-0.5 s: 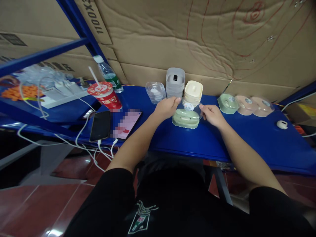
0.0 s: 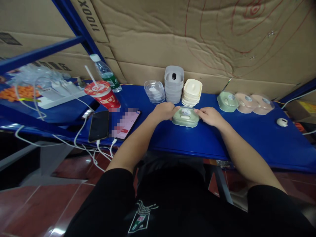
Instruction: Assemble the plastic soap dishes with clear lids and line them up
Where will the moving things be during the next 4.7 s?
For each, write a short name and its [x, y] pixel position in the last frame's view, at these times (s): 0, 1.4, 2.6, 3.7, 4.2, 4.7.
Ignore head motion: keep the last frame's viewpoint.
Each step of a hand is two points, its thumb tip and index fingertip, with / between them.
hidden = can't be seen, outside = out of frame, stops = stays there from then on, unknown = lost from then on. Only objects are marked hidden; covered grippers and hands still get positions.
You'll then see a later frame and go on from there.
green soap dish: [185, 118] [210, 102] hidden [211, 99] stops
clear plastic lid: [185, 115] [210, 99] hidden [211, 97] stops
cream soap dish base: [193, 88] [193, 88] [199, 97] [178, 119] [187, 123] [187, 123]
gray slotted soap dish tray: [174, 75] [174, 75] [174, 75] [173, 70] [197, 91] [187, 118]
left hand: [179, 107]/[173, 117] [185, 112]/[179, 107] [177, 93]/[174, 85] [173, 87]/[165, 84] [183, 94]/[180, 101] [181, 112]/[173, 117]
right hand: [193, 109]/[200, 119] [206, 105]/[207, 99] [207, 101]/[212, 103] [189, 122]/[188, 118] [206, 102]/[206, 105] [195, 121]/[204, 128]

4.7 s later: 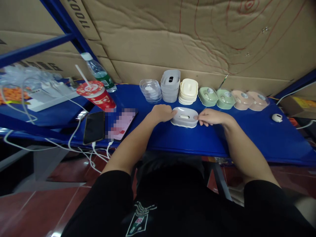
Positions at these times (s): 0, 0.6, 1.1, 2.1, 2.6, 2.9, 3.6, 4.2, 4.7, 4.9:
gray slotted soap dish tray: [185, 117] [184, 115] [184, 115] [184, 115] [184, 116] [187, 115] [220, 119] [241, 118] [254, 121] [258, 122]
clear plastic lid: [150, 88] [152, 88] [151, 80] [186, 106] [184, 113] [187, 112] [221, 117] [242, 116] [254, 118] [258, 119]
left hand: [179, 111]/[170, 116] [158, 91]/[155, 88] [154, 79]/[144, 80] unknown
right hand: [193, 119]/[202, 126] [191, 115]/[199, 121] [191, 113]/[200, 119] [195, 103]/[194, 101] [191, 108]/[191, 109] [195, 104]/[198, 100] [191, 104]/[189, 101] [229, 89]/[223, 91] [239, 86]/[239, 94] [243, 86]/[242, 94]

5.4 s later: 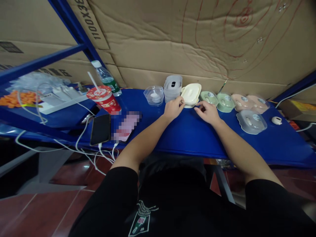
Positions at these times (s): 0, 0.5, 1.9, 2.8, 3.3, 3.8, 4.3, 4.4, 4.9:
cream soap dish base: [191, 93] [197, 103] [185, 122] [185, 122] [185, 122] hidden hidden hidden hidden
gray slotted soap dish tray: [173, 84] [173, 84] hidden [189, 104] [184, 116] [183, 119] stops
clear plastic lid: [154, 94] [154, 94] [154, 94] [154, 94] [154, 94] [154, 94] [158, 94] [157, 88] [188, 100]
left hand: [184, 104]/[184, 102] [187, 109]/[184, 110] unknown
right hand: [195, 108]/[196, 106] [204, 101]/[206, 98] [190, 113]/[190, 105] [207, 102]/[204, 113] [193, 112]/[201, 122] [190, 115]/[199, 124] [190, 115]/[198, 124] [190, 116]/[198, 124] [202, 102]/[198, 109]

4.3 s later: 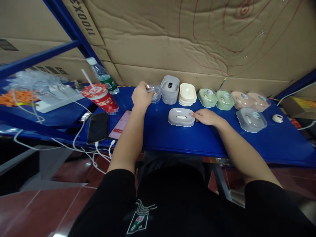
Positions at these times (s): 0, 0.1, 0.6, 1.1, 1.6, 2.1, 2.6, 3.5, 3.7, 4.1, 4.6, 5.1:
gray slotted soap dish tray: [181, 117] [181, 117] [181, 117] [181, 117] [181, 118] [206, 119] [229, 118] [231, 119] stops
clear plastic lid: [154, 92] [153, 86] [184, 98] [181, 113] [181, 115] [206, 116] [228, 115] [233, 117] stops
cream soap dish base: [188, 92] [188, 92] [188, 92] [188, 92] [188, 92] [188, 92] [188, 92] [186, 105] [182, 118] [177, 119] stops
gray slotted soap dish tray: [170, 84] [170, 84] [170, 84] [170, 84] [170, 84] [170, 84] [170, 84] [170, 84] [170, 84] [166, 84] [169, 72] [187, 91]
left hand: [153, 92]/[150, 89] [151, 87]/[146, 85] [174, 89]/[173, 94] unknown
right hand: [188, 114]/[197, 122] [188, 114]/[197, 122] [200, 100]/[196, 107] [190, 108]/[197, 118] [188, 109]/[196, 120] [203, 95]/[207, 101] [209, 91]/[207, 99] [196, 103]/[202, 110] [188, 113]/[200, 117] [186, 115]/[196, 118] [188, 111]/[193, 113] [198, 103]/[201, 90]

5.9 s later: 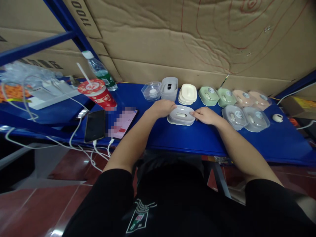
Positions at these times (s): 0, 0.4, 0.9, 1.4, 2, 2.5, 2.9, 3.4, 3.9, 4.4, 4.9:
gray slotted soap dish tray: [182, 115] [180, 115] [180, 115] [180, 115] [180, 115] [181, 115] [204, 118] [218, 116] [228, 116] [225, 117] [225, 117]
clear plastic lid: [152, 90] [152, 90] [152, 89] [169, 74] [180, 110] [181, 112] [204, 115] [218, 114] [228, 114] stops
cream soap dish base: [189, 92] [189, 92] [189, 92] [189, 92] [189, 92] [189, 92] [189, 92] [189, 92] [187, 94] [177, 118] [176, 120]
left hand: [175, 106]/[174, 110] [175, 106]/[172, 109] [159, 93]/[154, 95] [167, 82]/[160, 79] [176, 101]/[171, 107] [177, 104]/[173, 110] [192, 113]/[189, 120] [186, 109]/[191, 98] [183, 106]/[185, 102] [173, 119]/[173, 115] [170, 98]/[173, 92]
right hand: [188, 113]/[197, 120] [188, 111]/[196, 119] [187, 112]/[197, 118] [196, 100]/[196, 101] [189, 108]/[196, 120] [188, 114]/[196, 121] [203, 97]/[208, 105] [187, 112]/[189, 112] [197, 106]/[200, 98] [194, 114]/[188, 110] [192, 112]/[187, 106]

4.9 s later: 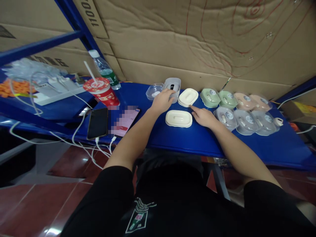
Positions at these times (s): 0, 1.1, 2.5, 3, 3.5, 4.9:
gray slotted soap dish tray: [172, 87] [181, 113] [180, 116] [180, 116] [180, 116] [220, 121]
clear plastic lid: [155, 92] [155, 92] [161, 81] [185, 103] [180, 113] [220, 119]
left hand: [172, 98]/[175, 93] [173, 103]/[171, 109] [160, 86]/[158, 84] [179, 94]/[175, 105] [176, 106]/[170, 115] [173, 98]/[175, 95]
right hand: [193, 113]/[189, 107] [188, 112]/[197, 119] [188, 112]/[195, 118] [195, 104]/[200, 114] [189, 109]/[198, 118] [194, 103]/[194, 105]

